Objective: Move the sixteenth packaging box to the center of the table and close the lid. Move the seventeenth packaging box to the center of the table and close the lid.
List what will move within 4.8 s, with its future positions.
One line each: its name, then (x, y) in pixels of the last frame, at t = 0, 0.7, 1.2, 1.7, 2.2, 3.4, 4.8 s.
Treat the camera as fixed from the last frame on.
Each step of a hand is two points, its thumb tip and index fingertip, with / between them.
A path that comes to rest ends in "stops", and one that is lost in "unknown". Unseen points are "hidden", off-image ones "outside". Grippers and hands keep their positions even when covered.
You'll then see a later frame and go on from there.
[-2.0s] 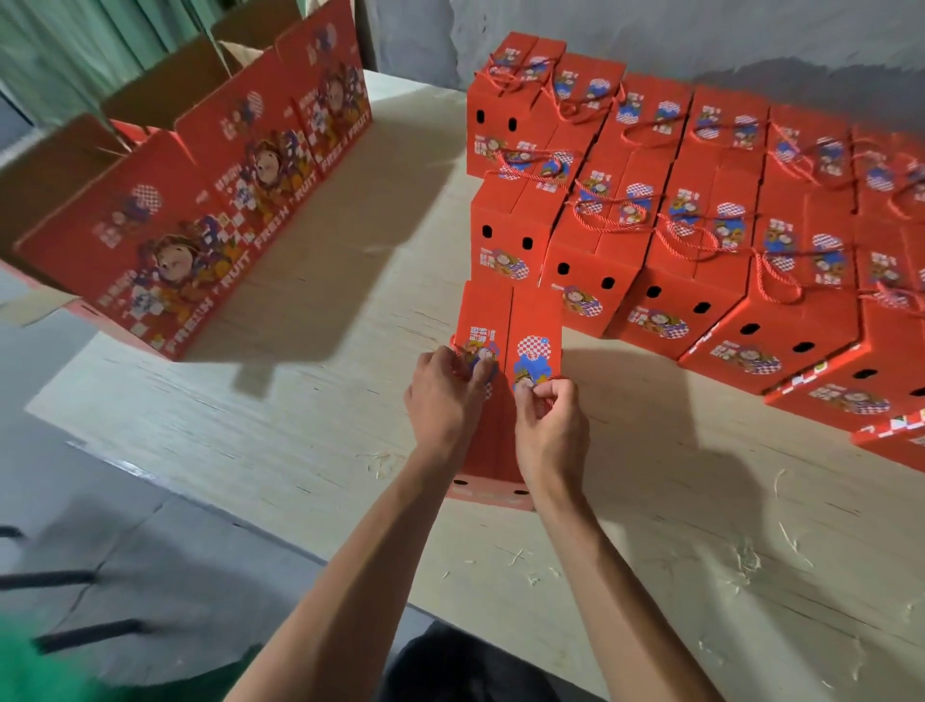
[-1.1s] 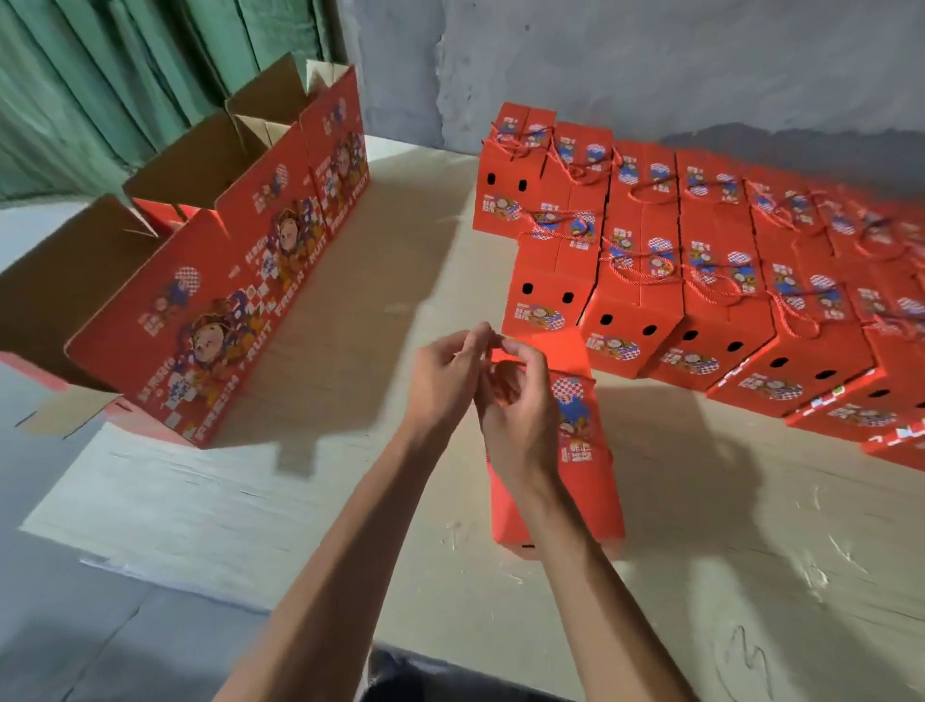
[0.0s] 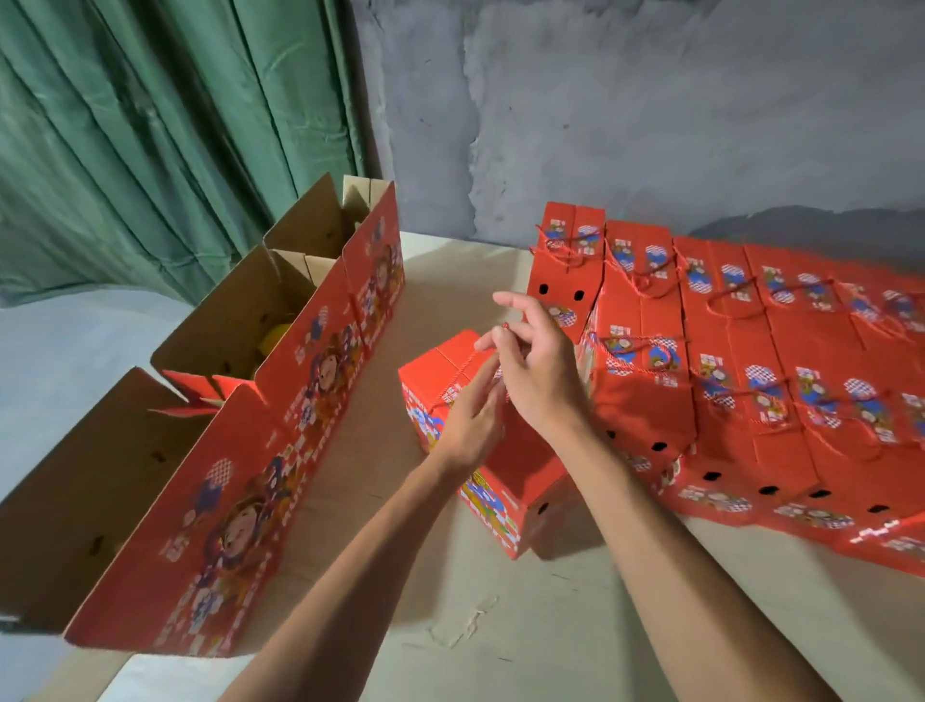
red fruit gift box with rope handles: (491, 441) (552, 360) stops
red fruit gift box with rope handles: (144, 524) (144, 524) (144, 524) (144, 524) (154, 523) (432, 550) outside
left hand: (503, 377)/(517, 351) (546, 279)/(556, 314) (548, 262)/(555, 289) (463, 311)/(471, 323) (235, 441)/(177, 417) (524, 667)/(543, 635) outside
right hand: (504, 331)/(496, 300) (567, 264)/(567, 239) (568, 275)/(581, 249) (471, 333)/(476, 309) (237, 462)/(251, 423) (562, 544)/(553, 531) outside

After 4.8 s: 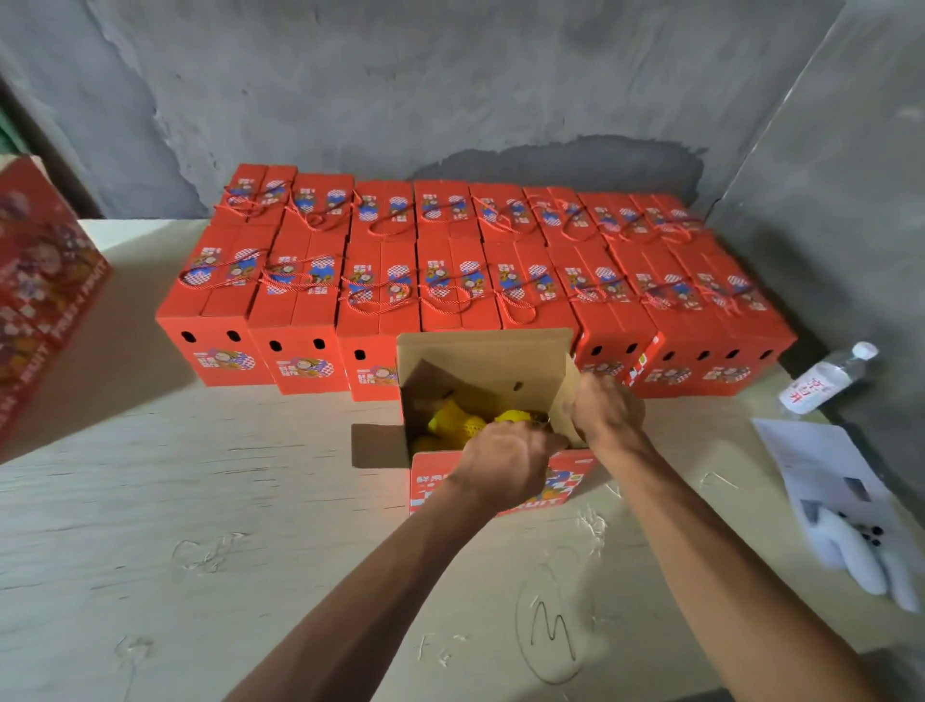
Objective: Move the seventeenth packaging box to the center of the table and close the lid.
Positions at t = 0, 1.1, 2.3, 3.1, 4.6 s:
left hand: (541, 447)/(560, 441) (343, 395)/(379, 389) (420, 495)/(467, 459) (468, 413)/(449, 405) (480, 415)/(445, 426)
right hand: (584, 402)/(589, 403) (583, 401)/(559, 388) (614, 444)/(588, 438) (596, 403)/(593, 383) (579, 405)/(582, 403)

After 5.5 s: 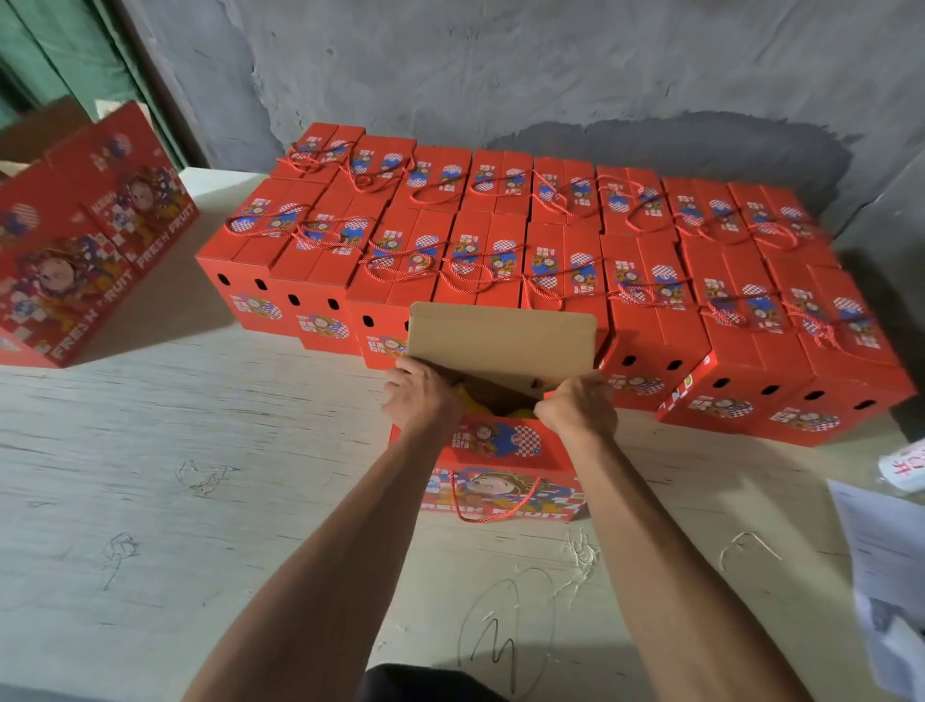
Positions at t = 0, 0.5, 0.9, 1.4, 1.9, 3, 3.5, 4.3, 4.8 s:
left hand: (460, 389)/(408, 371) (462, 381)/(393, 352) (436, 376)/(412, 344) (455, 389)/(419, 372) (461, 409)/(435, 377) (454, 407)/(474, 376) (423, 408)/(436, 386) (453, 408)/(449, 401) (428, 414)/(447, 392)
right hand: (544, 412)/(595, 385) (536, 380)/(600, 380) (564, 385)/(607, 361) (548, 387)/(579, 379) (546, 416)/(577, 387) (564, 426)/(573, 395) (589, 427)/(588, 400) (533, 420)/(578, 431) (614, 437)/(589, 406)

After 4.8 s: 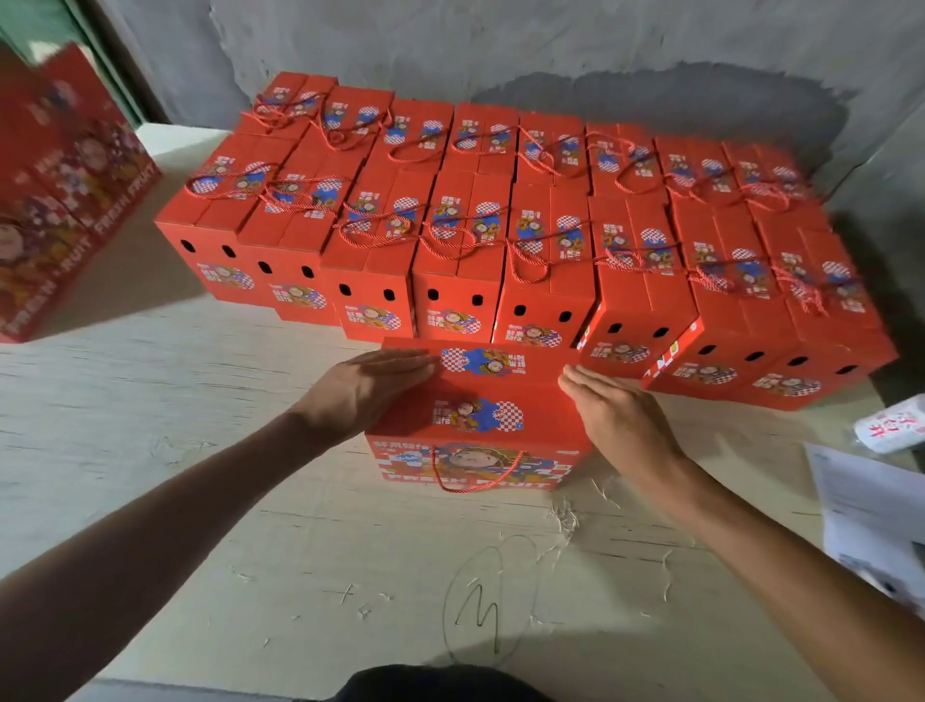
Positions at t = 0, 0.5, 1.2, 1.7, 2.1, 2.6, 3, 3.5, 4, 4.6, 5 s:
left hand: (407, 386)/(427, 363) (398, 382)/(401, 364) (406, 381)/(407, 392) (409, 384)/(410, 394) (388, 368)/(392, 419) (370, 384)/(385, 416) (386, 359)/(398, 415) (385, 361)/(394, 370) (389, 364)/(389, 373) (495, 447)/(478, 389) (500, 451)/(476, 388)
right hand: (598, 405)/(573, 374) (595, 391)/(587, 400) (440, 383)/(440, 354) (435, 377)/(440, 354) (430, 380)/(440, 359) (403, 373)/(410, 372) (425, 376)/(413, 369) (545, 395)/(535, 363) (541, 384)/(546, 365) (524, 337)/(534, 330) (525, 342)/(526, 327)

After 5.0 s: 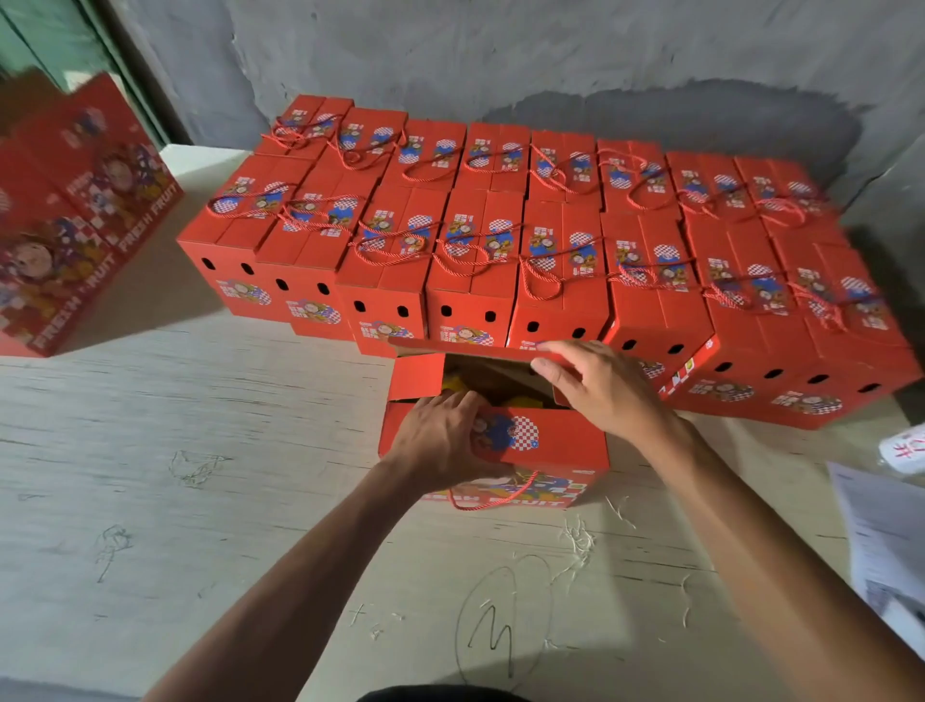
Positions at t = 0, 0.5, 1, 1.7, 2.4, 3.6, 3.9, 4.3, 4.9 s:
left hand: (515, 471)/(490, 406) (530, 468)/(522, 400) (531, 473)/(514, 399) (544, 466)/(514, 400) (543, 467)/(515, 410) (481, 464)/(443, 394) (479, 468)/(443, 404) (487, 465)/(454, 393) (470, 470)/(381, 398)
right hand: (540, 361)/(540, 345) (530, 401)/(531, 367) (539, 403)/(538, 372) (545, 393)/(529, 367) (545, 395)/(529, 367) (535, 430)/(533, 378) (521, 480)/(536, 387) (517, 465)/(539, 385) (520, 393)/(546, 360)

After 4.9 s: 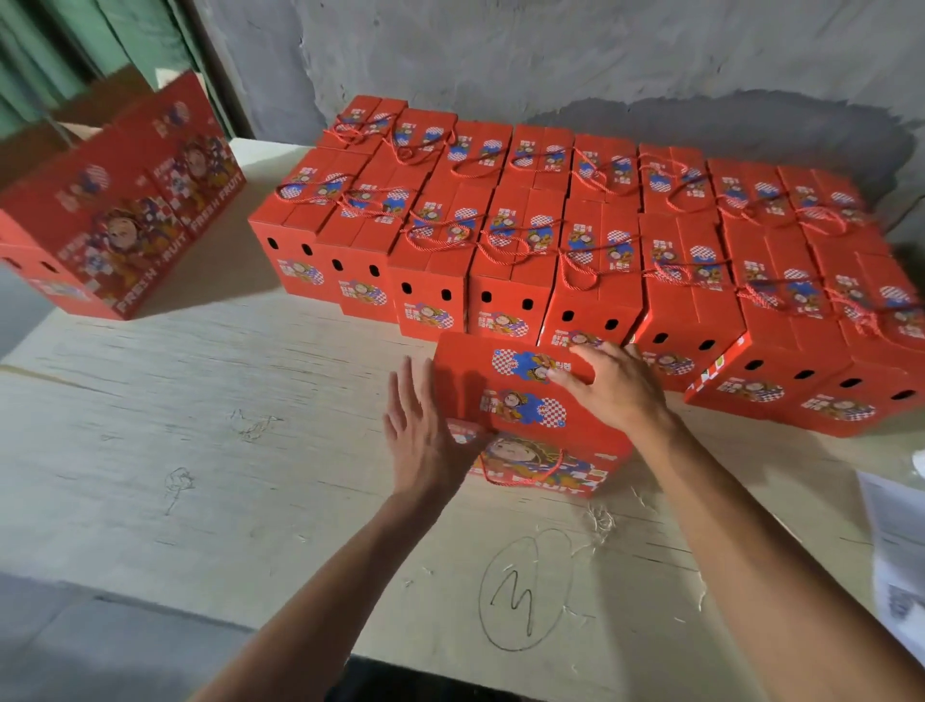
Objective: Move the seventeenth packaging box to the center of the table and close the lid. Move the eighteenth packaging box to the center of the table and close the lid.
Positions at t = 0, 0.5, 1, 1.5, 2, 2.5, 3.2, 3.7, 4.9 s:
red fruit gift box with rope handles: (529, 411) (423, 433) (375, 448) (331, 457) (216, 404) (16, 288) (129, 126) (253, 92) (180, 77)
left hand: (504, 435)/(426, 366) (374, 407)/(391, 437) (343, 382)/(348, 403) (346, 299)/(335, 351) (250, 252)/(254, 277) (69, 205)/(92, 191) (202, 179)/(156, 133) (289, 141)/(269, 112) (92, 166)/(80, 130)
right hand: (553, 371)/(578, 344) (457, 405)/(477, 449) (380, 402)/(392, 414) (339, 330)/(345, 369) (224, 276)/(225, 308) (78, 182)/(107, 217) (145, 67)/(132, 82) (257, 37)/(253, 53) (51, 137)/(66, 160)

